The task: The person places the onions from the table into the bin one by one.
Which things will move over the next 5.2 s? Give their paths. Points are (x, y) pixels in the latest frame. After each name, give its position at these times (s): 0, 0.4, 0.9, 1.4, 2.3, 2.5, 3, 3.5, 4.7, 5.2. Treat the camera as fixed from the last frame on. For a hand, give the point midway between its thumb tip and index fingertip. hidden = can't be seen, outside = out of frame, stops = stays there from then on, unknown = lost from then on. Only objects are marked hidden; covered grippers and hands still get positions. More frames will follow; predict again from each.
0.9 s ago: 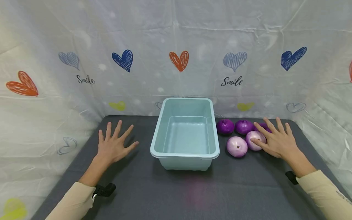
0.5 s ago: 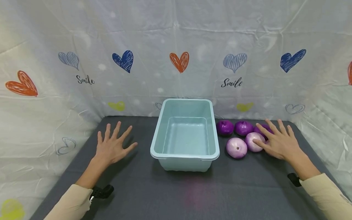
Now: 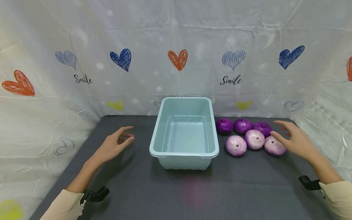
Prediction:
purple and white onion: (274, 145) (274, 145) (274, 145) (274, 145) (283, 141) (285, 138) (277, 133) (261, 126) (227, 111) (210, 112)
left hand: (125, 132) (131, 128) (141, 123) (149, 128) stops
right hand: (259, 127) (274, 135) (275, 140) (263, 142) (270, 139) (273, 136) (265, 130) (249, 123) (216, 108) (201, 107)

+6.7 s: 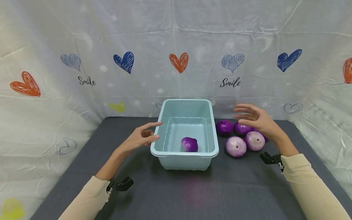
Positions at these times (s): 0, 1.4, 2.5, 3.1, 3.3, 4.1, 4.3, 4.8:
purple and white onion: (266, 138) (266, 138) (260, 131) (264, 130) (264, 129) (263, 126) (260, 126) (249, 123)
right hand: (225, 114) (251, 125) (248, 127) (253, 125) (254, 124) (252, 121) (249, 121) (240, 119)

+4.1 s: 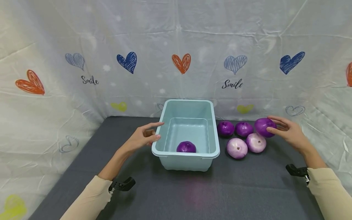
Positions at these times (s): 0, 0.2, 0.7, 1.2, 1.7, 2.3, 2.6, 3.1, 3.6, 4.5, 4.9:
purple and white onion: (265, 127) (262, 127) (252, 125) (239, 122) (224, 118) (207, 117) (192, 142) stops
right hand: (254, 123) (251, 122) (242, 120) (230, 117) (215, 113) (199, 112) (197, 113) (207, 113) (222, 115) (244, 126) (247, 133)

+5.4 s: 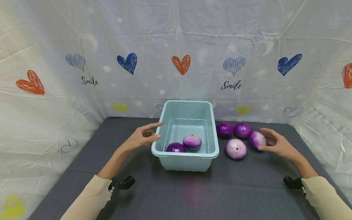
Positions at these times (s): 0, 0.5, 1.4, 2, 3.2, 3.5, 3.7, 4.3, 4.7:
purple and white onion: (257, 141) (257, 141) (258, 141) (261, 134) (242, 125) (237, 121) (233, 119) (219, 114) (207, 114)
right hand: (246, 137) (243, 138) (245, 136) (248, 131) (231, 122) (225, 119) (222, 117) (208, 112) (196, 112)

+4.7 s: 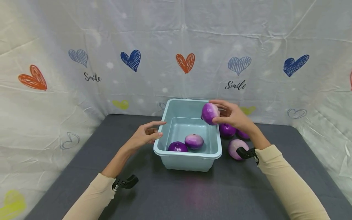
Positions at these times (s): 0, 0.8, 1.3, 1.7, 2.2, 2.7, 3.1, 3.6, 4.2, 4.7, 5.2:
purple and white onion: (210, 114) (200, 152) stops
purple and white onion: (238, 150) (238, 150) (238, 150) (238, 150) (238, 150) (238, 150) (237, 149) (238, 150) (242, 144) (244, 138) (245, 132)
right hand: (200, 111) (205, 113) (220, 118) (227, 126) (232, 136) (229, 143) (227, 146) (227, 146) (232, 141) (234, 134) (234, 128)

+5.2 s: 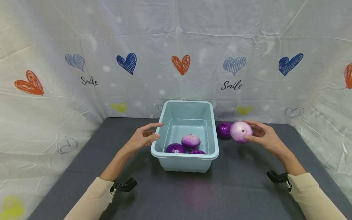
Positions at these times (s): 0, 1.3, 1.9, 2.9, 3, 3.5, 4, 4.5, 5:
purple and white onion: (241, 132) (218, 115) (206, 112) (191, 143) stops
right hand: (231, 129) (211, 113) (200, 110) (209, 112) (212, 112) (231, 117) (236, 123) (231, 127) (230, 128)

